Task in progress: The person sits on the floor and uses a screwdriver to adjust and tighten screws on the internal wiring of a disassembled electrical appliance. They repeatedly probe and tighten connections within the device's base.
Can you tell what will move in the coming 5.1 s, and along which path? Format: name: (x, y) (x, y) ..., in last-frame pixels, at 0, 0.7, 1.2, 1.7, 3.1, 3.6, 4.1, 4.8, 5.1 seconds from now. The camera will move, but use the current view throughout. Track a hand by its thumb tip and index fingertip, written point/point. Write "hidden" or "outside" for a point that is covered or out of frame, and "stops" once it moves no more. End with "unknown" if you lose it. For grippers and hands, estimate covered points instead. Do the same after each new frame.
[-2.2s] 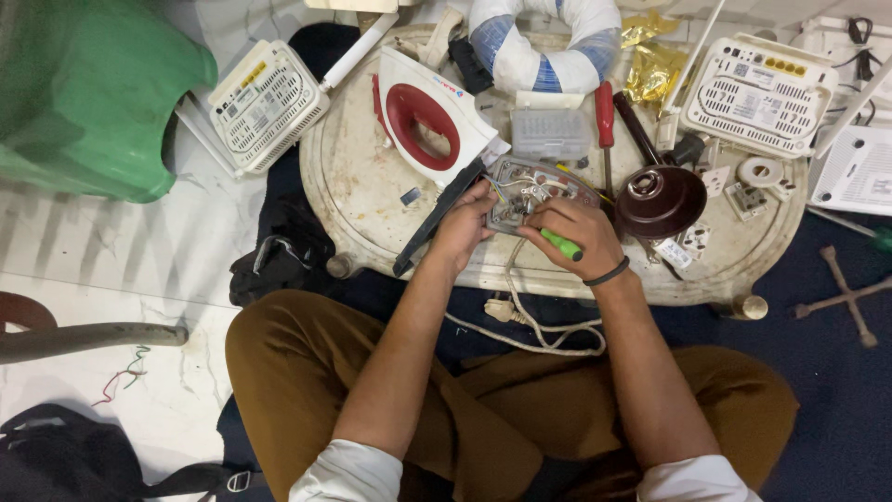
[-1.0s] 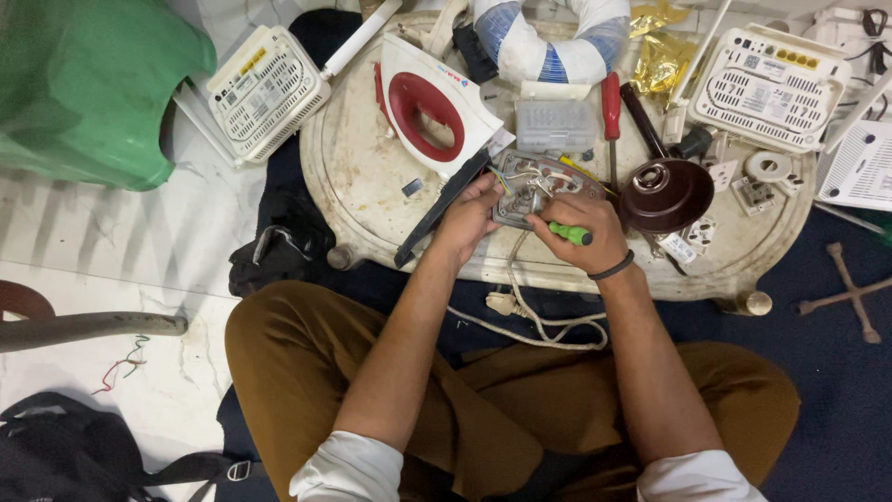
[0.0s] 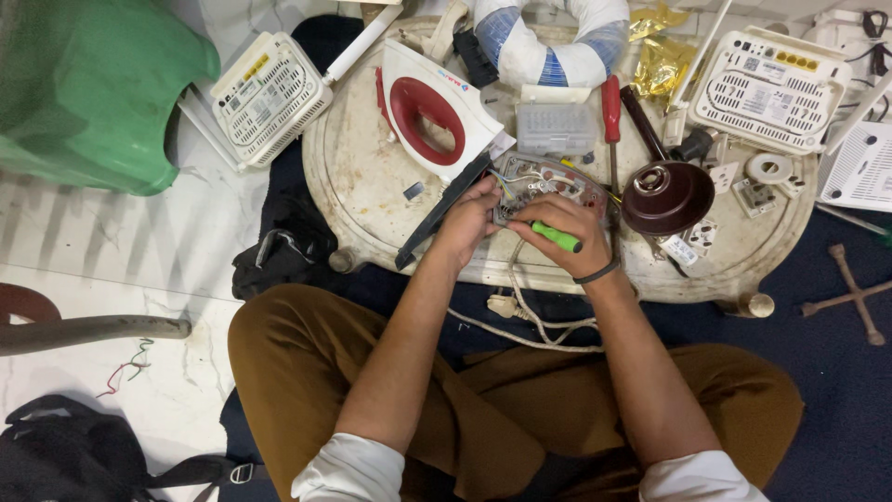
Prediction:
green-handled screwdriver: (545, 231) (549, 228) (551, 231) (548, 230) (532, 241) (530, 243) (532, 240) stops

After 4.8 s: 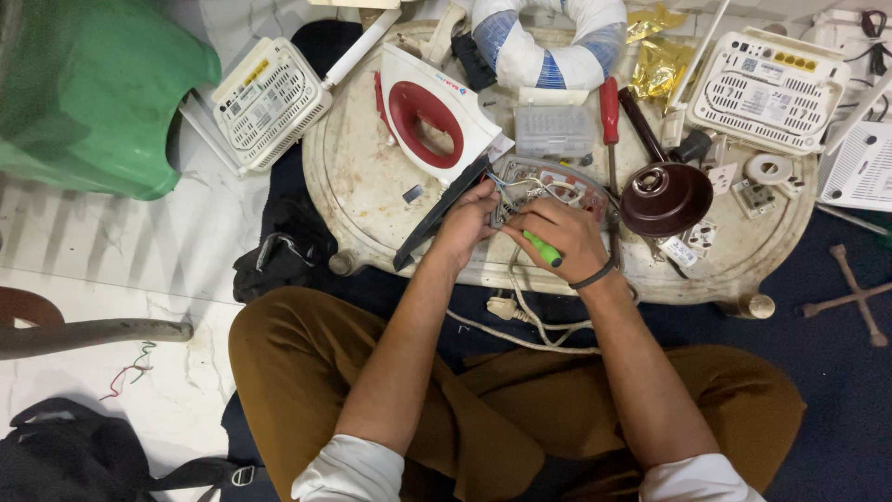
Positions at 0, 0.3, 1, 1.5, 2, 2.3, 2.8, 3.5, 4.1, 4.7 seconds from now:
green-handled screwdriver: (534, 240) (535, 241) (535, 238) (537, 236) (556, 227) (562, 218) (552, 225) (544, 229) stops
right hand: (507, 233)/(515, 223) (506, 234)/(515, 225) (508, 234)/(516, 227) (507, 234)/(516, 225) (523, 218)/(533, 214) (529, 206)/(541, 202) (524, 212)/(534, 205) (515, 216)/(523, 208) stops

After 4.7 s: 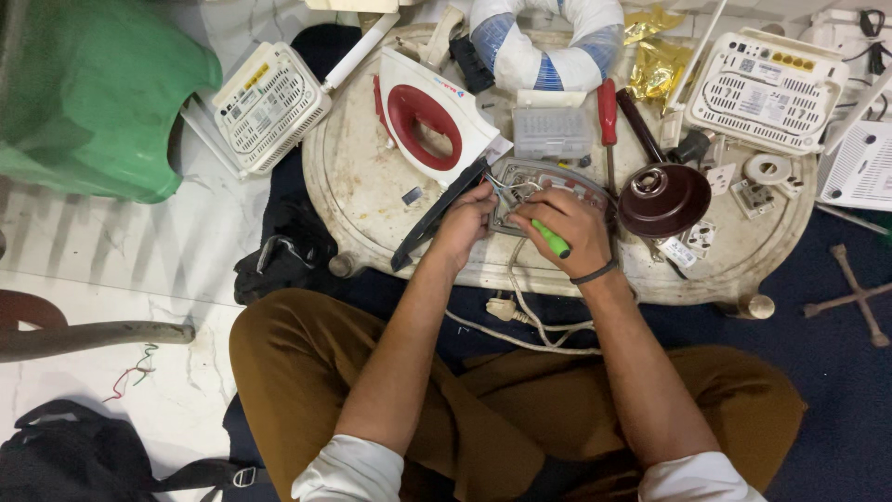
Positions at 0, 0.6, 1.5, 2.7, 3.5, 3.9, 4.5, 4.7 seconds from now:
green-handled screwdriver: (542, 231) (545, 232) (580, 224) (589, 197) (576, 212) (575, 209) (568, 209) (581, 206)
right hand: (515, 220)/(522, 210) (518, 221)/(525, 214) (546, 204)/(558, 205) (559, 180)/(566, 181) (546, 189)/(560, 190) (546, 187)/(558, 188) (540, 191)/(552, 191) (551, 183)/(562, 184)

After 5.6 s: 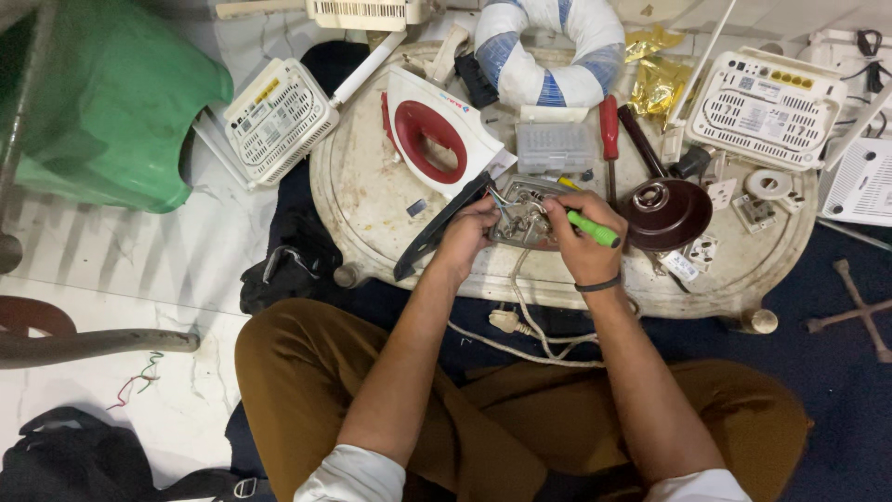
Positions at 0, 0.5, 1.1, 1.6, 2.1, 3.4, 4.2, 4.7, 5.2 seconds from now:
green-handled screwdriver: (580, 222) (589, 217) (595, 213) (587, 212) (577, 224) (547, 227) (564, 220) stops
right hand: (547, 201)/(558, 199) (558, 196)/(566, 196) (565, 193)/(571, 192) (556, 198)/(567, 193) (541, 213)/(552, 206) (520, 225)/(529, 212) (532, 218)/(540, 210) stops

